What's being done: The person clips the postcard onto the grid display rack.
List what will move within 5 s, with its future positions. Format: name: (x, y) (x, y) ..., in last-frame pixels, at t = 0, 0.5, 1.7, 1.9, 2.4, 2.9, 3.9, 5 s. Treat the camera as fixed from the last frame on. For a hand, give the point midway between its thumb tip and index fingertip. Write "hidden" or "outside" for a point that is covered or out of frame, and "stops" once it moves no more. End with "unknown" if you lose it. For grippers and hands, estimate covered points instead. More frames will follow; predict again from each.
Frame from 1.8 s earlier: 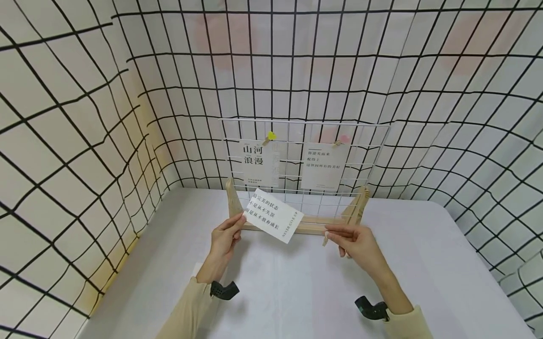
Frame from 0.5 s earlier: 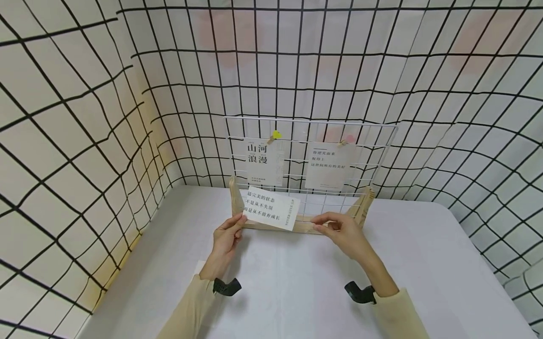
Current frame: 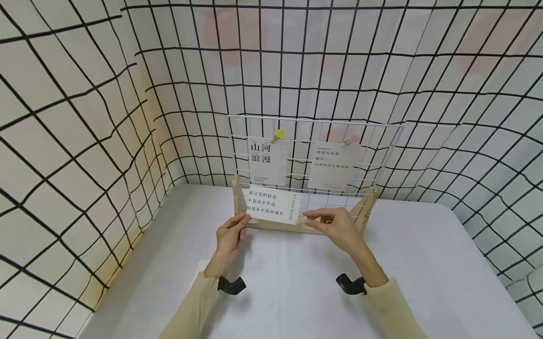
small wooden clothespin: (300, 219) (293, 202) (288, 188) (290, 189) (281, 187) stops
right hand: (308, 219) (302, 203) (296, 186) (298, 187) (290, 186) (285, 186) stops

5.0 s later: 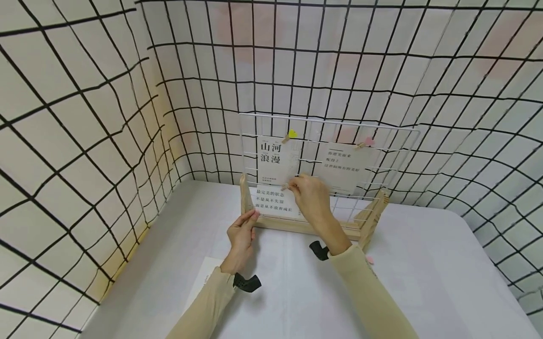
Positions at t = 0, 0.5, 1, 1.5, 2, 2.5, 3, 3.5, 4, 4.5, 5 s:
left hand: (262, 210) (261, 210) (262, 210) (260, 210) (260, 207) (262, 205) (262, 206) (260, 209) (246, 227) (220, 254) (214, 262)
right hand: (293, 186) (292, 187) (293, 186) (292, 187) (292, 186) (292, 185) (294, 185) (305, 194) (339, 222) (371, 256) (369, 265)

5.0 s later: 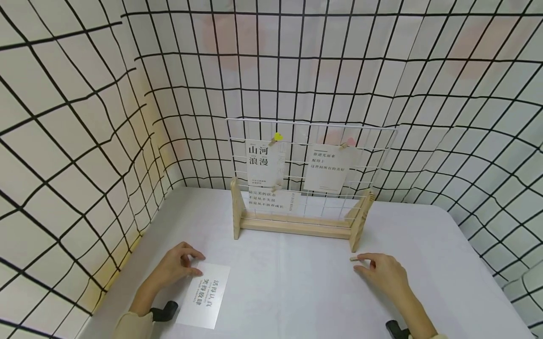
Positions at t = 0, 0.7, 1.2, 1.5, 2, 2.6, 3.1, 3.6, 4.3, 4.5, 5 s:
white postcard with two bold lines of text: (204, 295) (204, 294) (209, 295) (213, 296) (231, 281) (260, 264) (281, 247) (303, 235) (331, 223) (335, 220) (337, 212)
small wooden clothespin with pink decoration: (355, 259) (356, 261) (357, 262) (355, 260) (350, 243) (349, 238) stops
left hand: (207, 266) (205, 269) (207, 265) (209, 261) (215, 250) (231, 244) (244, 237) (264, 234) (295, 229) (300, 226) (305, 222)
right hand: (359, 262) (358, 262) (358, 265) (357, 261) (350, 240) (350, 234) (354, 234) stops

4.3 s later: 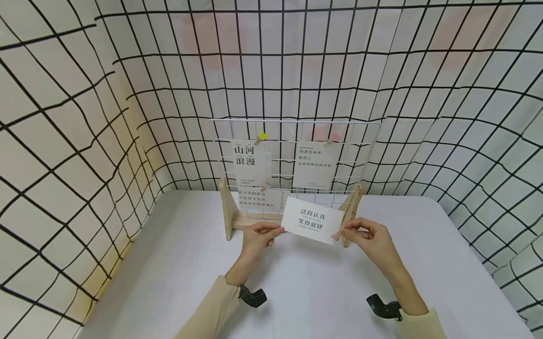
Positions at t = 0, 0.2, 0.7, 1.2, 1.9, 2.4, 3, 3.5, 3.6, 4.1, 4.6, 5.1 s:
white postcard with two bold lines of text: (312, 220) (318, 217) (320, 210) (320, 206) stops
small wooden clothespin with pink decoration: (338, 234) (339, 236) (338, 234) (340, 223) (326, 203) (335, 203) (337, 205) (335, 201) (332, 206) (334, 197) (330, 195) (338, 193)
left hand: (286, 227) (291, 224) (296, 220) (297, 217) stops
right hand: (345, 230) (346, 230) (346, 231) (345, 221) (336, 201) (342, 198) (342, 201) (341, 199) (342, 201) (344, 197) (340, 194) (348, 193)

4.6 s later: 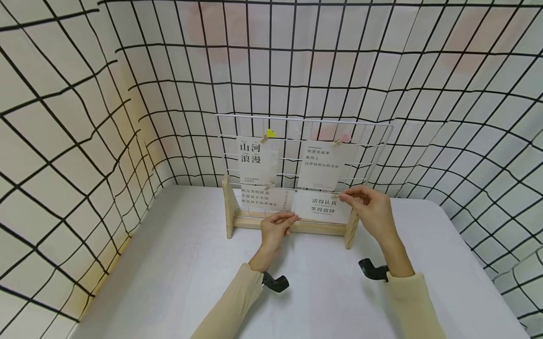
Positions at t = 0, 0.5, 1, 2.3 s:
small wooden clothespin with pink decoration: (335, 197) (344, 195) (332, 194) (324, 190)
right hand: (346, 195) (354, 195) (341, 195) (334, 189)

